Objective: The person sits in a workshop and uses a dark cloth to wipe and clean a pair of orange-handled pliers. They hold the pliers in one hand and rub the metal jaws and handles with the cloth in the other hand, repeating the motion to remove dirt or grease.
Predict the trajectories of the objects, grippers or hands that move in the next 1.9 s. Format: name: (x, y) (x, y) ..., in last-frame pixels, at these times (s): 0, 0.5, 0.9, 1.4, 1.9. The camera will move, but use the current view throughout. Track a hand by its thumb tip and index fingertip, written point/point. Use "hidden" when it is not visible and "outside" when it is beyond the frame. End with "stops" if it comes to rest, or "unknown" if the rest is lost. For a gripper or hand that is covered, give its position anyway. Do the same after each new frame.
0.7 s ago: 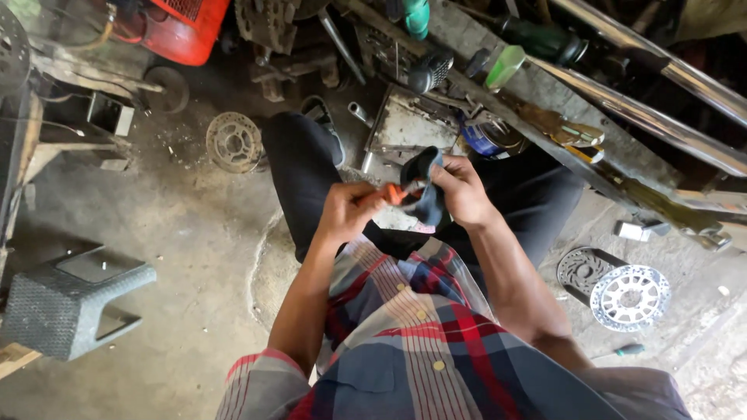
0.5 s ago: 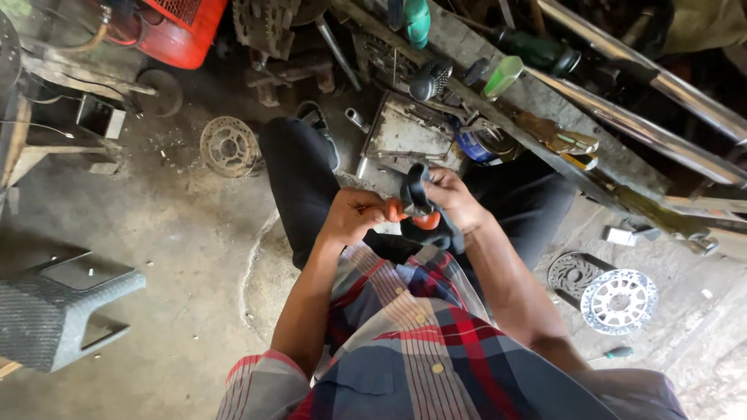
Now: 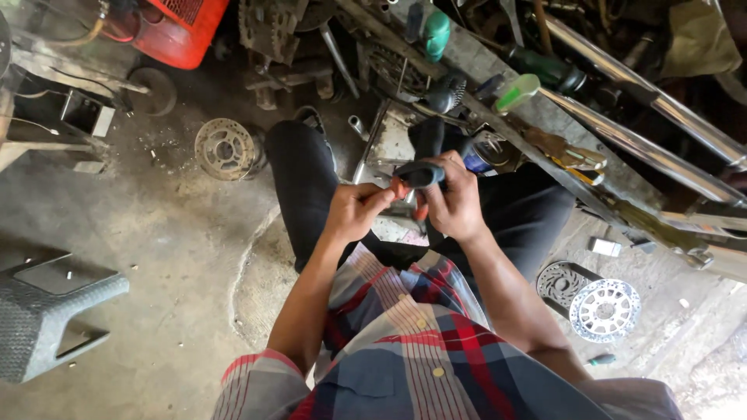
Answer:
orange-handled pliers: (407, 195) (399, 192) (403, 193) (370, 179) (394, 184)
dark cloth: (428, 157) (412, 181) (438, 166) (449, 163) (452, 176)
left hand: (391, 195)/(391, 196) (385, 193)/(384, 204) (377, 190)/(396, 193) (372, 197)/(377, 173) (409, 206)/(407, 181)
right hand: (425, 175)/(419, 168) (438, 163)/(431, 165) (466, 149)/(444, 148) (472, 159)/(462, 149) (487, 162)/(453, 149)

